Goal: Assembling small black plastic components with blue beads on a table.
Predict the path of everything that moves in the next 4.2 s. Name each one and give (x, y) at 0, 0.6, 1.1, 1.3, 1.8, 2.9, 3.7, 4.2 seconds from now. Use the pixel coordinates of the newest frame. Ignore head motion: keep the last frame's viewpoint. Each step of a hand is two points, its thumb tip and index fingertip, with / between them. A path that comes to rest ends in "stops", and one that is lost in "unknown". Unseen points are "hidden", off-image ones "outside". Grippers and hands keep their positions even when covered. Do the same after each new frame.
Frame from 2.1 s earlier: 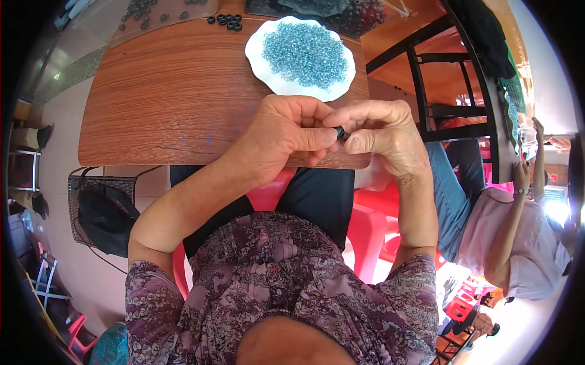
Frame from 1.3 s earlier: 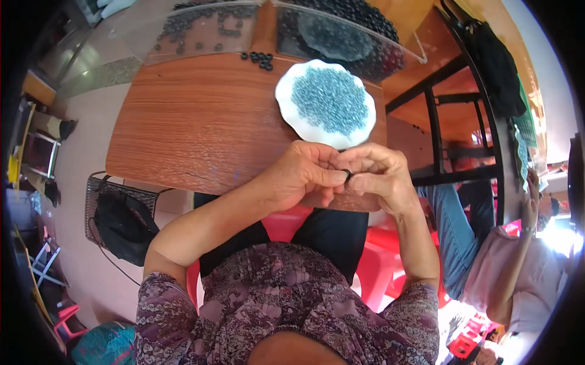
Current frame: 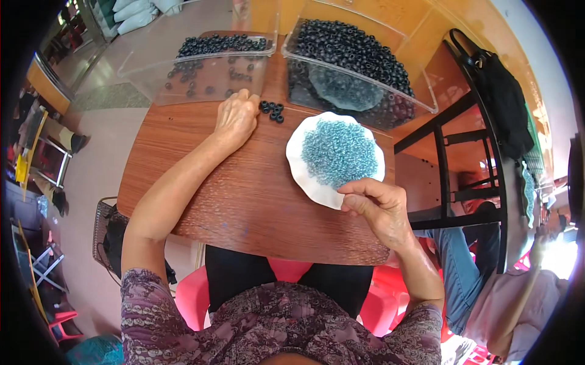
black plastic bead: hidden (298, 169) (316, 183) (319, 188) (318, 203) (314, 199) (296, 174) (297, 176)
left hand: (253, 108)/(251, 107) (290, 159)/(302, 170) (307, 177)/(316, 186) (310, 180)/(322, 190) (314, 203)/(324, 197) (310, 195)/(320, 196) (290, 171)/(297, 169) (291, 173)/(298, 172)
right hand: (348, 198)/(341, 191) (310, 181)/(307, 164) (323, 187)/(319, 175) (326, 192)/(324, 179) (325, 210)/(326, 196) (330, 209)/(333, 194) (328, 180)/(326, 174) (333, 176)/(330, 175)

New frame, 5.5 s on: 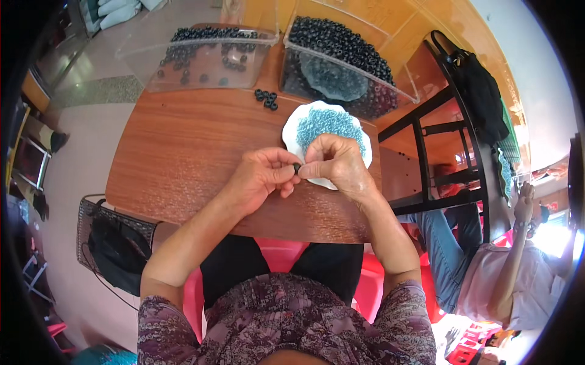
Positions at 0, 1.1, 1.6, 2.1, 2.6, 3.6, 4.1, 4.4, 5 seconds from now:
black plastic bead: (296, 169) (287, 157) (277, 152) (276, 156) (278, 156) (301, 166) (316, 199) (313, 200) (312, 203)
small black plastic ring: hidden hidden hidden hidden hidden (324, 172) (327, 200) (319, 204) (318, 205)
left hand: (291, 165)/(298, 162) (282, 154)/(290, 156) (271, 148)/(279, 154) (272, 152)/(278, 158) (272, 152)/(279, 156) (293, 164)/(303, 166) (306, 196)/(315, 197) (303, 196)/(312, 198) (306, 201)/(312, 200)
right hand: (302, 170)/(310, 163) (318, 139)/(319, 135) (404, 60)/(402, 55) (372, 63)/(366, 58) (354, 69)/(348, 64) (328, 174)/(327, 163) (330, 207)/(333, 196) (326, 209)/(325, 200) (321, 210)/(323, 198)

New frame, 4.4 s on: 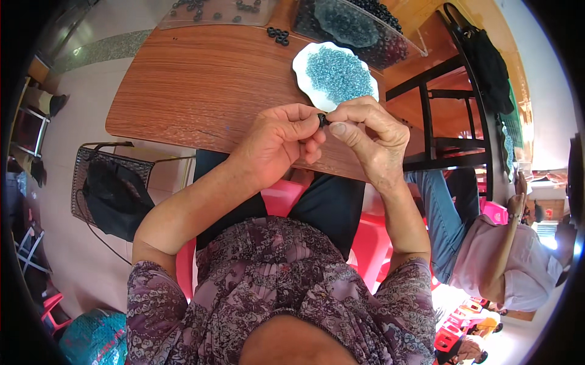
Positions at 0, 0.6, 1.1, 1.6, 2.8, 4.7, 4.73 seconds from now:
black plastic bead: (322, 120) (320, 126) (322, 134) (320, 139) hidden hidden hidden
small black plastic ring: (328, 122) (326, 127) (327, 136) hidden hidden hidden hidden
left hand: (313, 114)/(321, 119) (315, 122)/(320, 124) (316, 131)/(319, 131) (317, 133)/(320, 135) (259, 14)/(272, 11) (271, 44)/(276, 45) (269, 45)/(273, 47)
right hand: (335, 129)/(335, 118) (329, 132)/(332, 120) (327, 145)/(319, 123) (319, 144)/(319, 133) (338, 117)/(332, 112) (332, 94)/(325, 90) (330, 93)/(323, 90)

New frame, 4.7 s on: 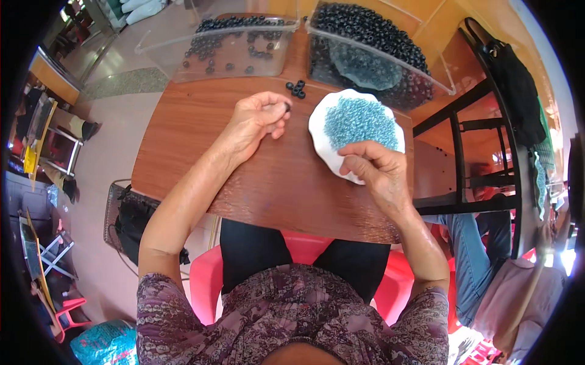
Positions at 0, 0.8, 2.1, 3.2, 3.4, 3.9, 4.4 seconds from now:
black plastic bead: (287, 107) (311, 139) hidden (315, 159) (315, 160) (320, 167) (330, 162)
left hand: (282, 103)/(287, 103) (308, 135)/(314, 136) unknown
right hand: (348, 159)/(341, 155) (431, 74)/(424, 68) (354, 157)/(349, 153) (350, 162)/(348, 157) (341, 163)/(338, 158) (328, 168)/(329, 163) (336, 157)/(340, 155)

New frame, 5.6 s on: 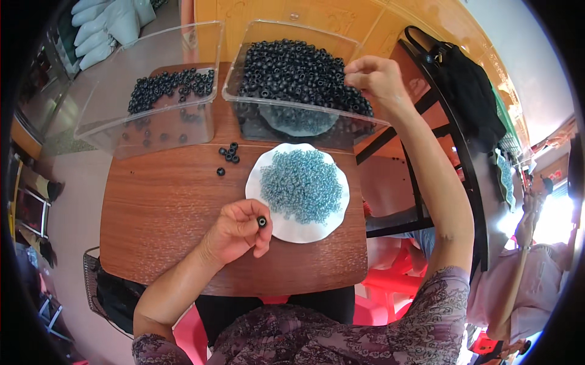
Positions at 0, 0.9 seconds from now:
right hand: (349, 76)/(347, 73) (325, 76)/(311, 73)

